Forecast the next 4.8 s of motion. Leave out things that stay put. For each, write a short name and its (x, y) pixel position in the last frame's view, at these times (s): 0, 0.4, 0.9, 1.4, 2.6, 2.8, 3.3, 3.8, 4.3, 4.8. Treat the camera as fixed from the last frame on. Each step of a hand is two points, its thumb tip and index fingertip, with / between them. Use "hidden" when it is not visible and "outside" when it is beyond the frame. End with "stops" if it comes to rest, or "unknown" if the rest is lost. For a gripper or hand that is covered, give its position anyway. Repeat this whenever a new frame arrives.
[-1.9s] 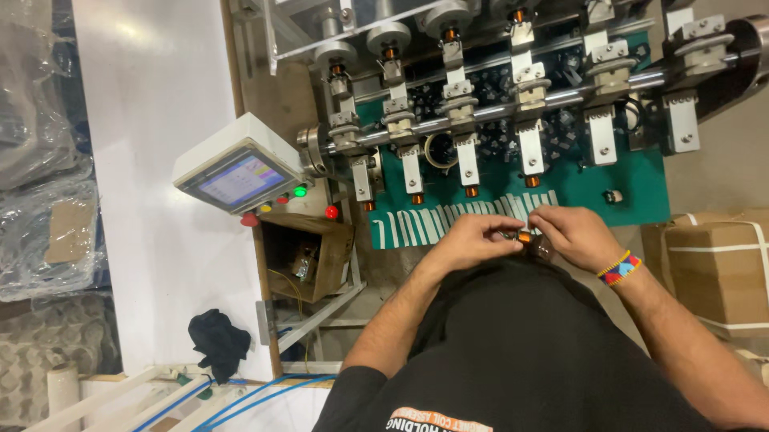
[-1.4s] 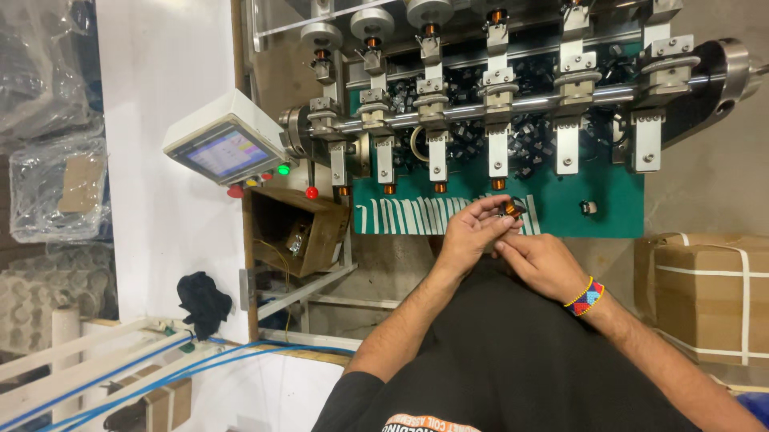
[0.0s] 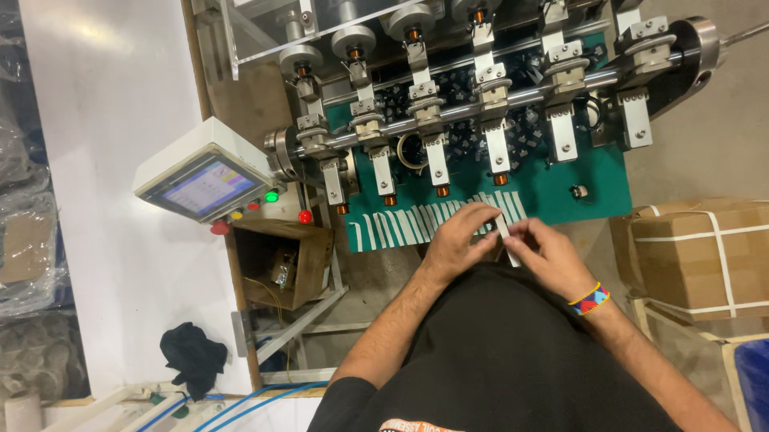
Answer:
copper coil on black bobbin: (495, 223) (494, 230) (524, 220) (558, 204) (564, 188) stops
copper coil on black bobbin: (501, 179) (501, 179) (501, 179) hidden (490, 229) (487, 222) (500, 212) (521, 222) (515, 200) (456, 219)
white tape strip: (507, 240) (497, 233) (526, 220) (555, 204) hidden hidden hidden hidden hidden hidden
left hand: (496, 235)/(495, 211) (482, 230)/(493, 222) (520, 233)/(506, 182) (486, 177)/(516, 137) (485, 246)/(494, 217) (475, 232)/(482, 207) (499, 226)/(496, 204) (514, 225)/(516, 205) (514, 212)/(506, 192) (455, 230)/(449, 211)
right hand: (510, 243)/(512, 233) (514, 230)/(512, 224) (532, 240)/(529, 209) (552, 208)/(559, 197) (496, 216)/(502, 241) (497, 213)/(494, 242) (517, 202)/(517, 205) (540, 207)/(534, 211) (518, 237)/(515, 246) (511, 193)/(513, 179)

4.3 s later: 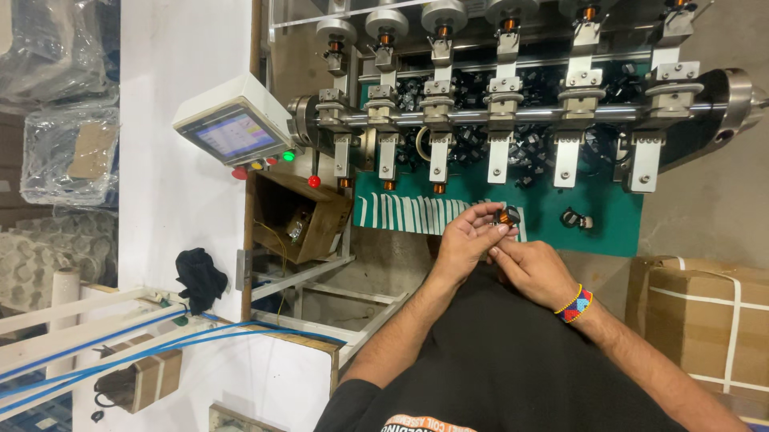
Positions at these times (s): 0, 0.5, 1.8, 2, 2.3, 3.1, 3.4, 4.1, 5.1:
copper coil on black bobbin: (506, 217) (446, 220) (502, 214) (505, 227) (477, 233) (481, 238) (512, 235) (524, 244) (492, 247)
white tape strip: (521, 223) (521, 223) (511, 225) (509, 233) (480, 231) (486, 238) (518, 235) (525, 243) (509, 241)
left hand: (500, 228)/(500, 207) (441, 231)/(443, 211) (492, 219)/(498, 204) (491, 224)/(503, 218) (467, 232)/(479, 214) (480, 236)/(484, 206) (482, 220)/(493, 218) (518, 258)/(524, 228) (483, 259)/(492, 231)
right hand: (495, 253)/(492, 261) (517, 210)/(524, 196) (531, 244)/(526, 241) (526, 228)/(522, 224) (501, 217)/(499, 204) (472, 249)/(479, 223) (506, 248)/(519, 224) (533, 263)/(535, 226) (521, 227)/(518, 227)

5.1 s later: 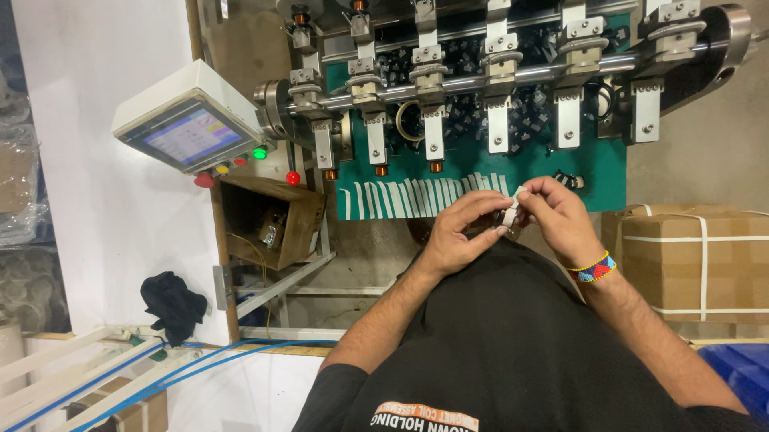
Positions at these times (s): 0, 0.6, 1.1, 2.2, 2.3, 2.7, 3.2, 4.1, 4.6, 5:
copper coil on black bobbin: (507, 217) (486, 189) (494, 199) (475, 201) (483, 201) (471, 185) (497, 200) (485, 193) (486, 185) (491, 183)
white tape strip: (512, 210) (503, 200) (518, 199) (484, 202) (491, 199) (531, 180) (522, 172) (511, 205) (530, 207) (518, 208)
left hand: (498, 231)/(504, 201) (490, 202)/(483, 179) (503, 209)/(494, 189) (481, 212)/(477, 185) (483, 211)/(479, 186) (475, 194)/(470, 175) (501, 211)/(497, 186) (493, 204)/(486, 181) (488, 200)/(482, 173) (488, 197)/(487, 172)
right hand: (525, 193)/(520, 194) (533, 214)/(534, 205) (536, 212)/(538, 202) (494, 215)/(496, 214) (503, 209)/(501, 210) (521, 197)/(534, 196) (512, 188)/(528, 187) (515, 205)/(521, 204) (519, 217)/(536, 222) (509, 222)/(525, 223)

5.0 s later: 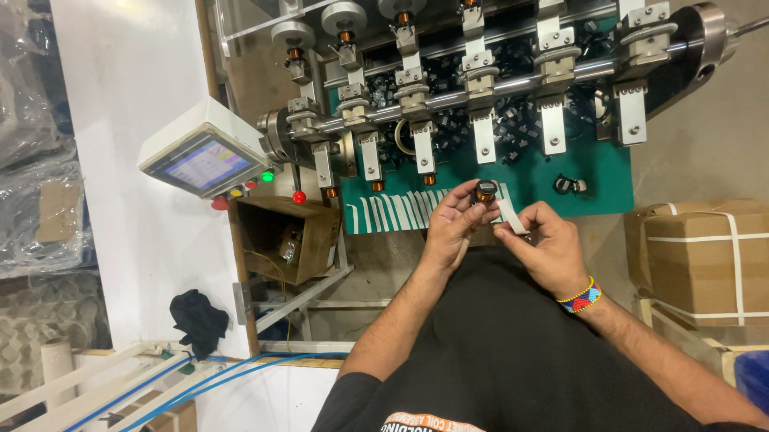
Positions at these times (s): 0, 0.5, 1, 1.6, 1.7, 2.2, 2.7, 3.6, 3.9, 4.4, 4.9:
copper coil on black bobbin: (484, 192) (474, 191) (482, 209) (479, 211) (481, 212) (483, 196) (496, 214) (479, 221) (544, 193) (548, 174) (548, 174)
copper coil on black bobbin: (429, 179) (429, 179) (429, 179) (429, 179) (429, 179) (429, 179) (429, 179) (429, 179) (429, 179) (429, 179) (427, 201)
white tape strip: (511, 216) (503, 206) (495, 202) (488, 210) (491, 213) (490, 203) (500, 212) (485, 221) (547, 194) hidden hidden
left hand: (481, 206)/(480, 182) (479, 203)/(472, 180) (482, 226)/(481, 186) (480, 220)/(480, 194) (481, 221)/(481, 195) (476, 205)/(479, 191) (494, 223)/(494, 195) (471, 219)/(460, 201) (432, 158)/(419, 141) (418, 183)/(422, 186) (421, 212)/(417, 195)
right hand: (502, 230)/(519, 230) (500, 230)/(509, 222) (500, 215)/(505, 218) (497, 225)/(500, 227) (496, 226)/(502, 229) (511, 209)/(517, 194) (514, 191)/(521, 180) (489, 227)/(493, 216) (539, 193)/(552, 184) (470, 203)/(469, 188) (444, 197)/(445, 218)

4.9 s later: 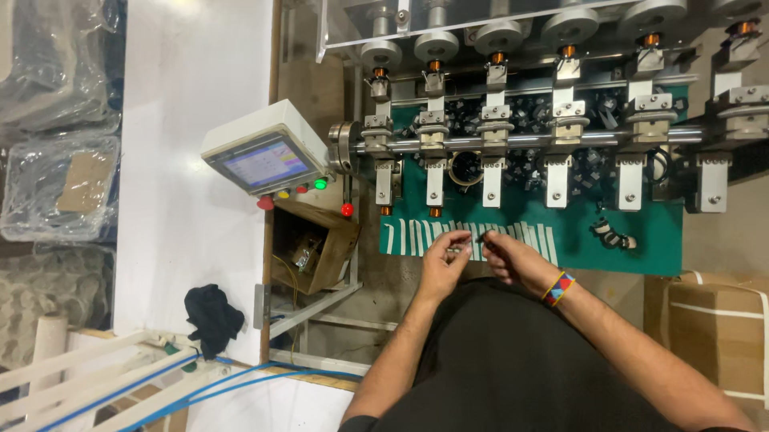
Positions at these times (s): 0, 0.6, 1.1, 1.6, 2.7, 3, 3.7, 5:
copper coil on black bobbin: (485, 238) (500, 229) (524, 233) (494, 249) (513, 240) (533, 256) (538, 256) (583, 228)
white tape strip: (552, 245) (552, 245) (552, 245) (552, 245) (524, 255) (532, 259) (542, 256) (583, 229)
left hand: (471, 246)/(469, 229) (494, 235)/(499, 216) (519, 246)/(515, 222) (494, 261)/(486, 240) (515, 252)/(517, 230) (519, 253)/(534, 247) (544, 271)/(531, 226) (439, 241)/(442, 228)
right hand: (495, 235)/(492, 256) (523, 261)/(510, 270) (524, 270)/(524, 280) (549, 231)/(552, 217) (540, 277)/(538, 280) (552, 254)/(553, 246) (549, 259)/(547, 246) (450, 211)/(443, 228)

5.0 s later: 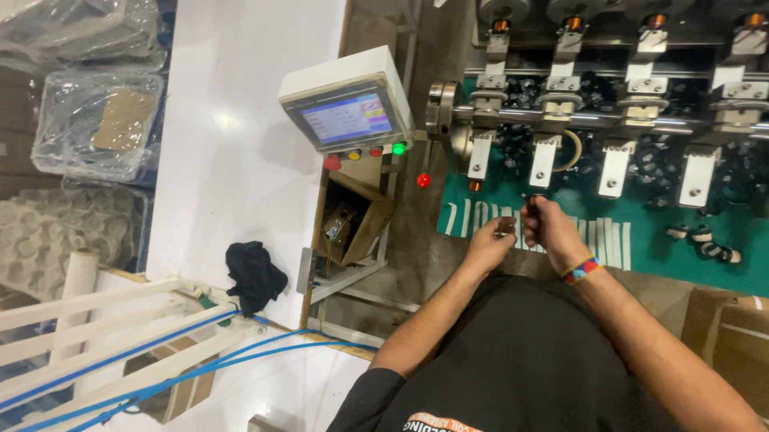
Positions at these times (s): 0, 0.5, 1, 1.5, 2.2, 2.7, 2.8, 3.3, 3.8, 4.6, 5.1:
copper coil on black bobbin: (532, 204) (591, 243) (648, 260) (644, 241) (570, 248) (631, 251) (639, 250) (661, 250) (678, 255) (657, 255) (666, 225)
white tape strip: (626, 245) (626, 245) (626, 245) (626, 245) (626, 245) (607, 280) (611, 276) (636, 255) (653, 247) (654, 255) (666, 227)
left hand: (518, 228)/(522, 214) (574, 255)/(586, 225) (613, 270)/(619, 247) (616, 252)/(610, 228) (562, 262)/(559, 237) (601, 267)/(624, 238) (607, 268)/(626, 243) (622, 249)/(627, 238) (638, 271)/(639, 221) (546, 196)/(522, 176) (450, 180)/(454, 180)
right hand: (538, 197)/(526, 214) (594, 233)/(587, 267) (650, 245)/(644, 247) (619, 279)/(612, 288) (621, 235)/(623, 231) (615, 251)/(625, 237) (623, 259)/(630, 245) (677, 266)/(674, 261) (668, 251)/(655, 239) (642, 258)/(652, 243) (550, 241)/(552, 225)

